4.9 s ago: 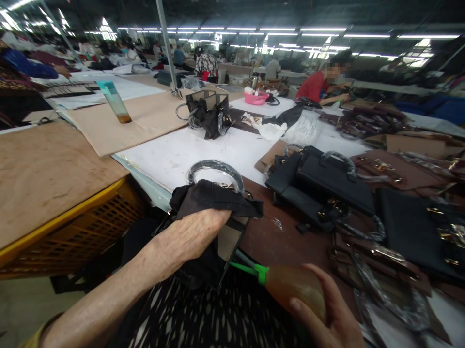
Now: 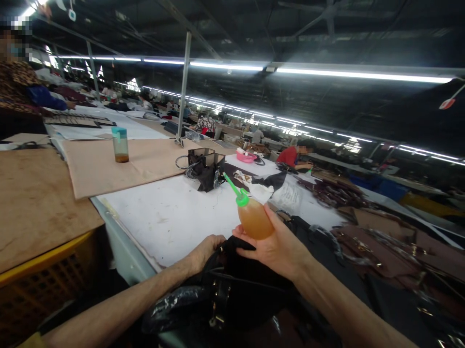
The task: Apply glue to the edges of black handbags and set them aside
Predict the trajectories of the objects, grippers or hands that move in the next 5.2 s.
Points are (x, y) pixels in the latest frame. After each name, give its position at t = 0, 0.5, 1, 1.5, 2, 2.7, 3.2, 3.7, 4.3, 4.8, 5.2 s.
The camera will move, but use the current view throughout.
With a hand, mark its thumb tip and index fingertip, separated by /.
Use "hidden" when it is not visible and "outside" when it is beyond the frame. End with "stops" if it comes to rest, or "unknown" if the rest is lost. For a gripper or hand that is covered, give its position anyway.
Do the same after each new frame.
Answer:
glue squeeze bottle with green nozzle: (254, 217) (300, 229) (296, 224) (321, 238) (333, 263) (362, 318) (345, 308) (346, 303) (333, 294) (326, 299) (317, 313)
black handbag with wrapped handles: (236, 290) (245, 282) (249, 279) (258, 280) (221, 302) (201, 326) (195, 326) (202, 313) (216, 289) stops
left hand: (231, 265)/(233, 259) (236, 242)/(232, 245) (237, 249)/(233, 239) (248, 233)/(246, 230) (243, 241)/(249, 238) (237, 265)/(240, 263) (236, 267)/(238, 263) (240, 258)/(243, 255) (246, 251)/(249, 252) stops
right hand: (266, 205)/(245, 217) (311, 218)/(288, 224) (312, 216)/(293, 215) (337, 229)/(313, 228) unknown

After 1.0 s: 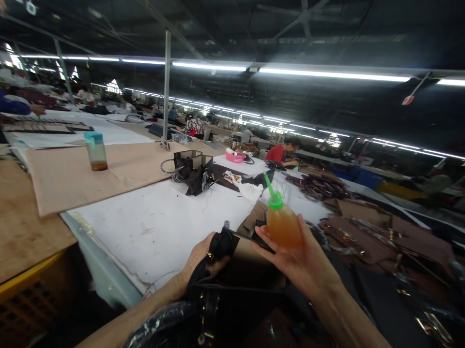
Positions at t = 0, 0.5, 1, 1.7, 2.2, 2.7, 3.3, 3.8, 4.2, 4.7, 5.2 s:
glue squeeze bottle with green nozzle: (283, 224) (307, 237) (320, 263) (349, 321) (333, 310) (334, 304) (322, 294) (316, 300) (308, 316) (297, 334) (289, 344)
black handbag with wrapped handles: (236, 290) (244, 292) (204, 323) outside outside (183, 339) (200, 307) (199, 306) (199, 309) (198, 311) (198, 316)
left hand: (226, 255)/(222, 245) (235, 239)/(234, 235) (229, 249)/(236, 244) (223, 276)/(227, 273) (223, 278)/(226, 273) (227, 267)/(232, 262) (234, 258)/(237, 258) (231, 257)/(236, 255) (232, 260)/(235, 258) (232, 261)/(237, 260) (230, 269)/(236, 265)
right hand: (297, 216)/(279, 216) (321, 227)/(299, 227) unknown

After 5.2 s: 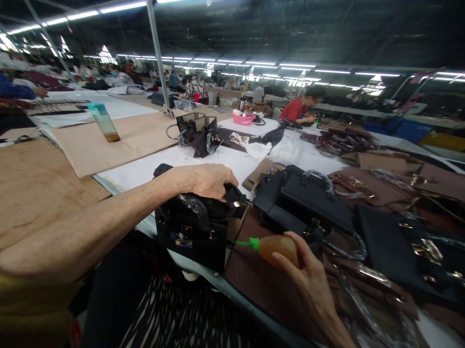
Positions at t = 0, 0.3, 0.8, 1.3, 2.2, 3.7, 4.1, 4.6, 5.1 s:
glue squeeze bottle with green nozzle: (277, 251) (276, 256) (275, 266) (274, 274) (286, 250) (295, 293) (297, 307) (303, 328) (300, 333)
black handbag with wrapped handles: (195, 225) (193, 229) (191, 241) (181, 256) (199, 268) (205, 272) (204, 276) stops
left hand: (224, 199)/(230, 198) (216, 204)/(225, 206) (208, 216)/(222, 222) (189, 246)/(208, 240) (206, 249)/(224, 233) (207, 252)/(221, 253) (208, 254)/(220, 253) stops
right hand: (277, 251)/(284, 235) (276, 254)/(283, 238) (275, 265)/(281, 247) (274, 273)/(279, 256) (289, 246)/(292, 237) (298, 286)/(291, 269) (301, 301)/(293, 280) (307, 319)/(297, 296) (304, 321)/(296, 304)

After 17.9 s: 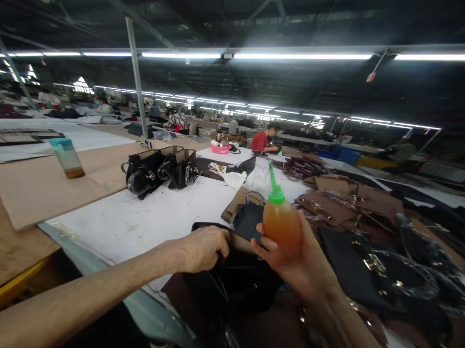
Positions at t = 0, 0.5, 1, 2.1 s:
glue squeeze bottle with green nozzle: (281, 223) (296, 256) (256, 253) (273, 223)
black handbag with wrapped handles: (232, 271) (209, 256) hidden (207, 286)
left hand: (211, 256)/(224, 266) (223, 241)/(191, 250) unknown
right hand: (296, 212)/(275, 214) (308, 242)/(276, 246) (266, 235)/(242, 245) (294, 213)/(268, 212)

